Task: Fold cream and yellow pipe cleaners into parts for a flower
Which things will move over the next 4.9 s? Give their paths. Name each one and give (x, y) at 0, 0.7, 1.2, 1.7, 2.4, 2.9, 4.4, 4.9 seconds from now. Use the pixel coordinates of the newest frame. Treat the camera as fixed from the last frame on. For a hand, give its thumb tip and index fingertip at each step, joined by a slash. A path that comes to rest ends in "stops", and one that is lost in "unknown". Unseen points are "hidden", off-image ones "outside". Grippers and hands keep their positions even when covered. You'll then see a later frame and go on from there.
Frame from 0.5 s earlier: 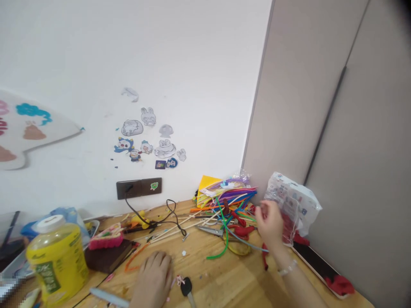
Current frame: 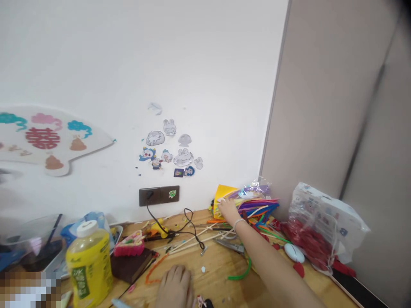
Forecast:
yellow sheet: (223, 197) (225, 195) (233, 195) (238, 196) (244, 195) (244, 198) (243, 210) (243, 210)
bundle of cream, black, red and yellow pipe cleaners: hidden hidden (222, 205) (222, 205) (229, 201) (219, 192) (183, 234) (163, 265)
yellow pipe cleaner tie: hidden hidden hidden hidden hidden hidden (178, 252) (173, 301)
left hand: (185, 283)/(192, 278) (185, 286)/(192, 279) (185, 286)/(193, 281) (220, 213)/(219, 206) (226, 201)/(224, 196) (215, 186)/(213, 181) unknown
right hand: (218, 209)/(218, 202) (218, 210)/(219, 204) (246, 203)/(243, 202) (251, 201)/(247, 197) (257, 198)/(254, 195) (256, 200)/(252, 196) (180, 256)/(182, 229) (189, 258)/(187, 243)

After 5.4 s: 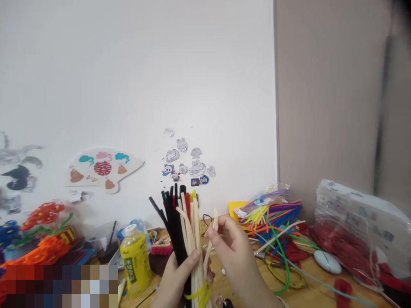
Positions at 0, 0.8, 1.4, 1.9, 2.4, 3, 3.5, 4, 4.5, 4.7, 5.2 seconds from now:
bundle of cream, black, red and yellow pipe cleaners: (191, 261) (196, 263) (192, 263) (195, 263) (196, 266) (203, 274) (164, 255) (164, 265) (166, 269) (168, 272) (160, 280)
yellow pipe cleaner tie: (198, 294) (204, 299) (198, 294) (200, 300) (199, 303) outside (180, 265) (180, 266) (179, 283) (180, 298) outside
left hand: (203, 245)/(201, 252) (211, 252)/(205, 249) (206, 248)/(201, 245) (208, 248)/(206, 253) (211, 251)/(210, 266) (223, 284)/(216, 272) (182, 241)/(180, 241) (173, 242)/(175, 239) (173, 251)/(180, 242) (175, 258)/(185, 252) (165, 257)/(179, 256)
right hand: (208, 228)/(212, 237) (213, 224)/(214, 213) (212, 227)/(216, 206) (218, 222)/(225, 194) (217, 226)/(223, 195) (220, 222)/(221, 203) (189, 269)/(187, 267) (200, 267)/(207, 282) (187, 289)/(180, 282) (184, 302)/(189, 297) outside

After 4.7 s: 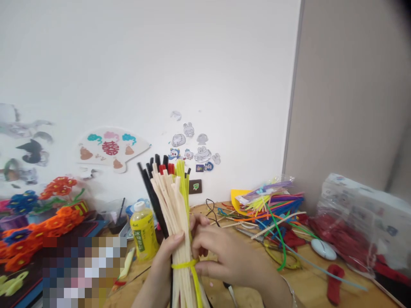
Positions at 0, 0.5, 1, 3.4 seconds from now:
bundle of cream, black, red and yellow pipe cleaners: (180, 241) (173, 247) (176, 253) (176, 238)
yellow pipe cleaner tie: (188, 265) (179, 275) (205, 288) (228, 211)
left hand: (185, 231)/(194, 227) (176, 229)/(188, 230) (182, 241)/(187, 251) (196, 216)/(185, 232)
right hand: (192, 269)/(197, 265) (187, 281)/(192, 278) outside/(224, 286) (229, 209)/(216, 220)

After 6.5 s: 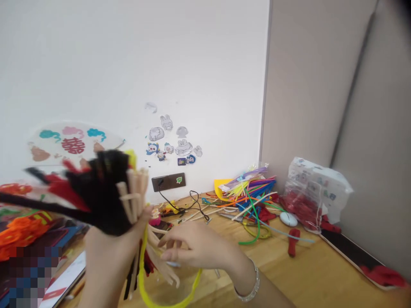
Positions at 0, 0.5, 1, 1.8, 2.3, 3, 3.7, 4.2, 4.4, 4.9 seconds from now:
bundle of cream, black, red and yellow pipe cleaners: hidden (162, 227) (173, 236) (188, 236) (184, 234) (147, 224) (174, 226) (149, 227) (151, 230) (153, 236)
yellow pipe cleaner tie: (164, 304) (184, 304) (198, 275) (215, 261) (206, 265) (177, 211) (205, 224) (152, 205) (155, 200) (141, 191)
right hand: (159, 259)/(159, 252) (164, 247)/(170, 245) (189, 206)/(191, 208) (197, 199)/(200, 202) (192, 209)/(193, 213) (187, 220)/(176, 217) (183, 217)/(180, 226) (161, 247)/(163, 213) (173, 224)/(160, 220) (169, 262)/(158, 238)

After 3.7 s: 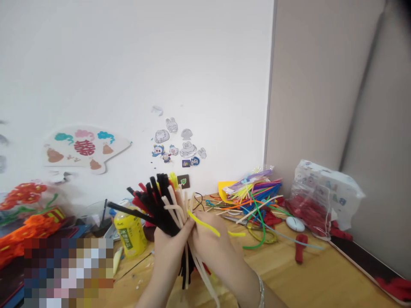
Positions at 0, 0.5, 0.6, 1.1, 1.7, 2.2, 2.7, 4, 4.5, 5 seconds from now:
bundle of cream, black, red and yellow pipe cleaners: (179, 227) (154, 227) (157, 230) (158, 236) (186, 239) (232, 224) (239, 229) stops
yellow pipe cleaner tie: (209, 226) (157, 205) (160, 201) (146, 191) (165, 203) (235, 202) (243, 191) (241, 194) stops
cream pipe cleaner: hidden hidden hidden hidden hidden hidden hidden (207, 227) (196, 268) (180, 241)
left hand: (191, 217)/(181, 205) (165, 209)/(156, 210) (165, 208)/(157, 210) (154, 208)/(151, 210) (176, 211)/(172, 212) (216, 244)/(211, 223) (220, 251)/(219, 233) unknown
right hand: (187, 219)/(184, 227) (165, 248)/(167, 214) (178, 225)/(164, 221) (173, 264)/(162, 239) (197, 259)/(189, 242) (238, 231)/(238, 219) (239, 207)/(240, 203) (221, 229)/(220, 233) (205, 265)/(207, 268) (186, 240)/(185, 252)

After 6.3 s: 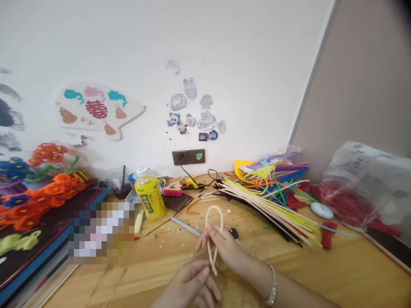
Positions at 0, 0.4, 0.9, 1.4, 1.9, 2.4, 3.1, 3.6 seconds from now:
cream pipe cleaner: (215, 207) (213, 209) (220, 205) (225, 206) (230, 207) (232, 209) (240, 211) (238, 211)
left hand: (212, 266)/(215, 274) (216, 272)/(214, 285) (214, 273)/(214, 275) (209, 260)/(209, 274) (211, 264)/(204, 274) (210, 260)/(203, 275) (210, 263)/(205, 265) (209, 258)/(207, 274)
right hand: (209, 225)/(202, 248) (204, 229)/(195, 243) (199, 246)/(204, 254) (196, 253)/(202, 252) (198, 244)/(204, 242) (200, 251)/(200, 240) (203, 246)/(206, 240) (203, 249)/(206, 244)

